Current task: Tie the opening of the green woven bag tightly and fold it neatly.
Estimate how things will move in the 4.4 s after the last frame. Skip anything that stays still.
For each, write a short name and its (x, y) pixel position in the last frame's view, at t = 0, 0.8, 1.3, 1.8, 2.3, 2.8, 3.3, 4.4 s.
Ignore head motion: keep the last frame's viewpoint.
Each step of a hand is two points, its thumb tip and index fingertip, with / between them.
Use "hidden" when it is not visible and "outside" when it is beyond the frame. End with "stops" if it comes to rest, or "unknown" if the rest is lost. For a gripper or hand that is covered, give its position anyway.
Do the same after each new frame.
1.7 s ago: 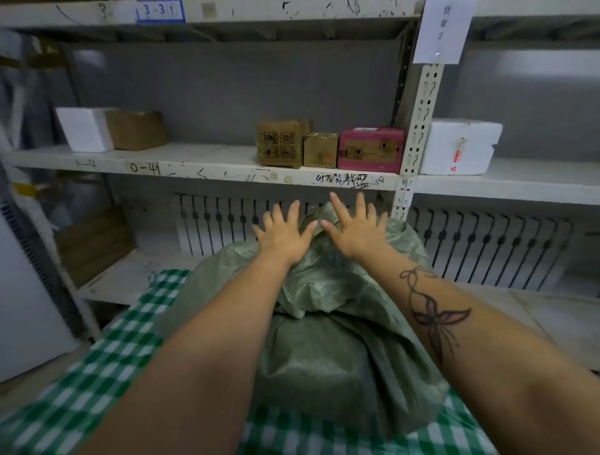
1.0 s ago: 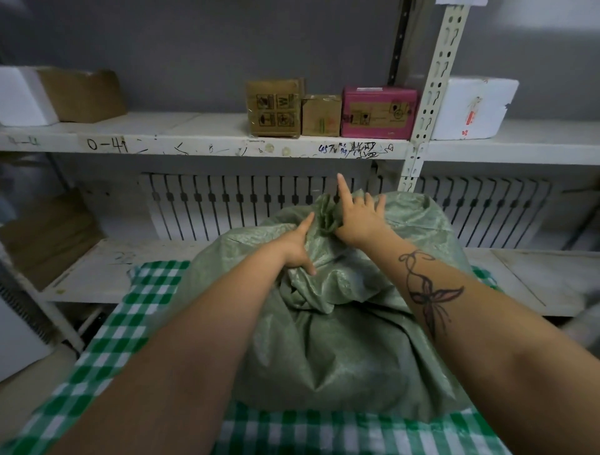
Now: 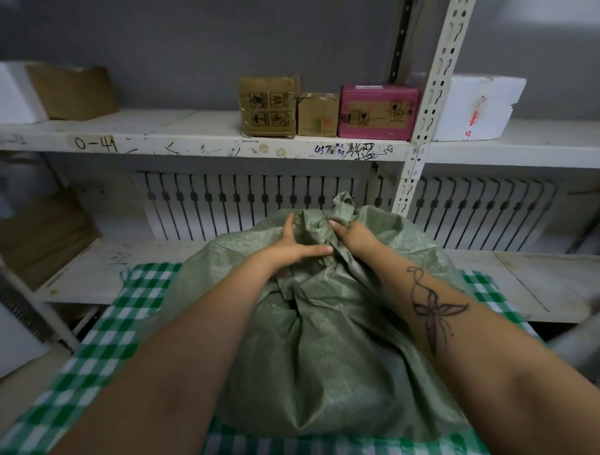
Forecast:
green woven bag: (314, 324) (336, 336) (332, 332) (333, 335) (344, 327) (393, 277) (375, 303) (480, 200)
left hand: (333, 252)/(291, 213) (335, 238)/(306, 222) (338, 286)/(316, 219) (334, 265)/(327, 242) (344, 242)/(335, 223) (356, 145)/(339, 118) (347, 178)/(350, 181) (385, 137)/(362, 112)
right hand: (329, 220)/(332, 230) (333, 296)/(315, 215) (328, 266)/(319, 244) (355, 245)/(363, 209) (437, 231)/(419, 232) (413, 88)/(396, 95) (363, 179)/(359, 192) (384, 84)/(371, 84)

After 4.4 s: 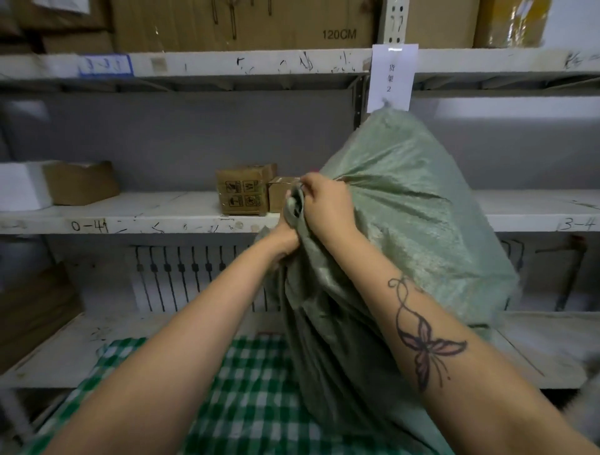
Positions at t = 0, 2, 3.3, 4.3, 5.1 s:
green woven bag: (384, 272) (329, 333) (312, 389) (320, 394) (308, 407)
left hand: (317, 220)/(301, 200) (218, 360)/(231, 360) (275, 353)/(258, 324) (307, 364)/(289, 325) (281, 303)/(272, 300)
right hand: (305, 185)/(298, 184) (250, 297)/(243, 298) (302, 358)/(309, 340) (349, 316)/(353, 277) (320, 328)/(325, 333)

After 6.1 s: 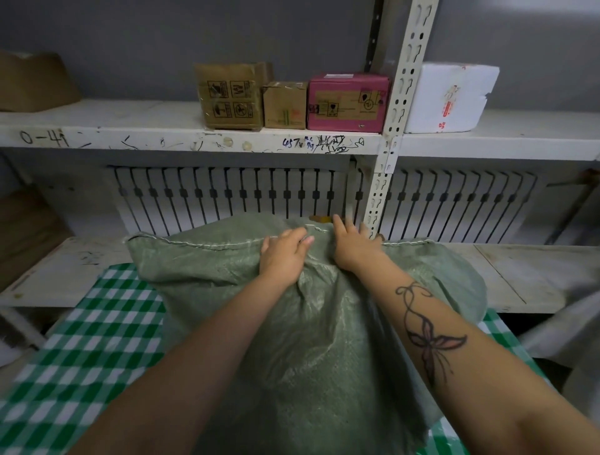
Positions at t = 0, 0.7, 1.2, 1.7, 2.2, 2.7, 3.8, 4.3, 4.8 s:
green woven bag: (309, 333) (317, 300) (308, 326) (315, 297) (315, 324) (321, 334) (314, 300) (303, 307) (287, 319)
left hand: (310, 233)/(307, 244) (317, 160)/(301, 177) (264, 236)/(272, 236) (254, 167)/(266, 166) (266, 208)/(281, 203) (338, 243)/(332, 207) (278, 182)/(295, 173) (300, 203)/(307, 191) (303, 250)/(302, 198)
right hand: (340, 249)/(336, 216) (364, 168)/(355, 159) (358, 214)/(351, 208) (406, 169)/(384, 152) (385, 193)/(365, 178) (329, 218)/(328, 213) (381, 179)/(365, 167) (307, 226)/(317, 171) (306, 222)/(299, 210)

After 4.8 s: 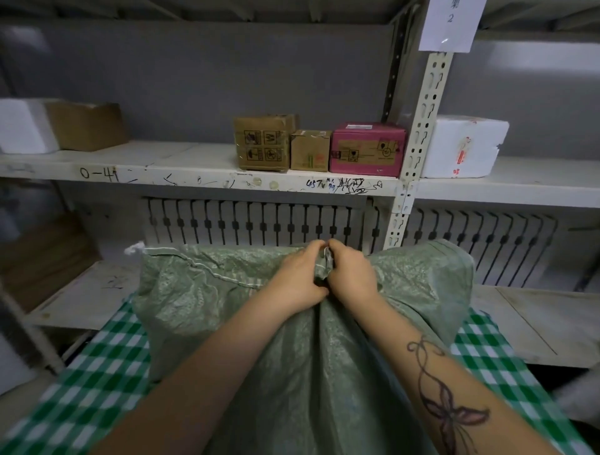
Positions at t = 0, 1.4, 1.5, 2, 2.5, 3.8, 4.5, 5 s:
green woven bag: (309, 352) (324, 341) (328, 341) (324, 344) (320, 324) (323, 361) (325, 331) (328, 346)
left hand: (326, 285)/(326, 237) (328, 232)/(317, 232) (322, 234)/(312, 232) (305, 242)/(299, 228) (330, 206)/(312, 192) (325, 281)/(318, 269) (333, 217)/(322, 205) (324, 254)/(319, 244)
right hand: (329, 259)/(323, 248) (315, 261)/(312, 224) (321, 253)/(321, 221) (380, 242)/(375, 240) (339, 211)/(350, 185) (314, 289)/(324, 229) (356, 213)/(333, 177) (319, 264)/(332, 195)

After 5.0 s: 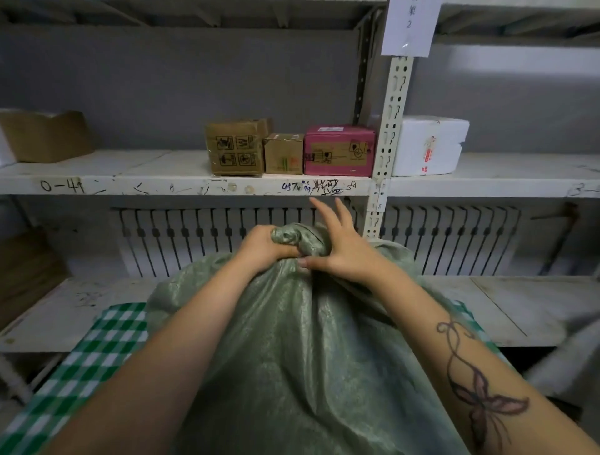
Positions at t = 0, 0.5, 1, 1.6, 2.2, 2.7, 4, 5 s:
green woven bag: (309, 347) (307, 356) (301, 357) (309, 357) (309, 335) (307, 337) (311, 327) (310, 330)
left hand: (302, 256)/(297, 247) (299, 276)/(285, 218) (316, 288)/(287, 217) (303, 273)/(291, 245) (306, 211)/(287, 183) (301, 250)/(303, 222) (291, 211)/(298, 191) (302, 253)/(296, 229)
right hand: (296, 266)/(306, 198) (305, 267)/(303, 240) (307, 275)/(302, 245) (299, 283)/(315, 249) (311, 222)/(318, 191) (302, 288)/(304, 199) (326, 233)/(313, 191) (314, 250)/(311, 205)

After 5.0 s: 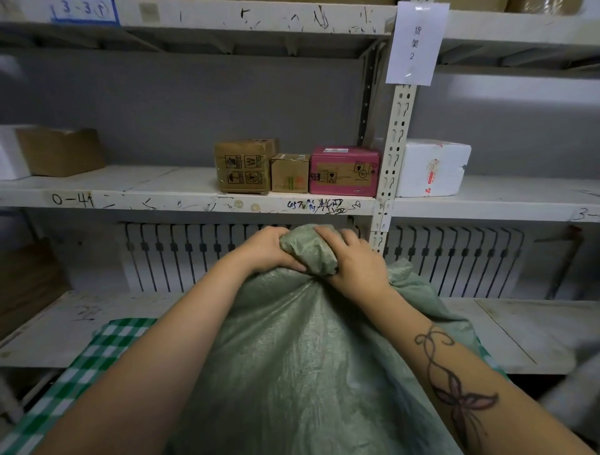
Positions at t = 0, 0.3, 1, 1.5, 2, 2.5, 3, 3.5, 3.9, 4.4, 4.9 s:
green woven bag: (314, 352) (309, 352) (312, 346) (309, 347) (310, 347) (308, 341) (309, 344) (306, 339) (303, 339) (304, 345) (308, 333)
left hand: (307, 272)/(301, 248) (293, 274)/(272, 233) (309, 229)/(294, 222) (303, 238)/(284, 228) (304, 243)/(286, 227) (306, 237)/(300, 215) (309, 216)/(285, 222) (325, 248)/(280, 221) (319, 275)/(275, 223) (309, 265)/(289, 245) (305, 238)/(290, 222)
right hand: (319, 269)/(317, 224) (332, 256)/(330, 234) (316, 249)/(319, 220) (329, 244)/(330, 202) (371, 243)/(367, 240) (306, 222)/(329, 208) (306, 256)/(315, 240) (311, 231)/(321, 229) (324, 235)/(310, 242) (313, 225)/(325, 225) (295, 276)/(329, 190)

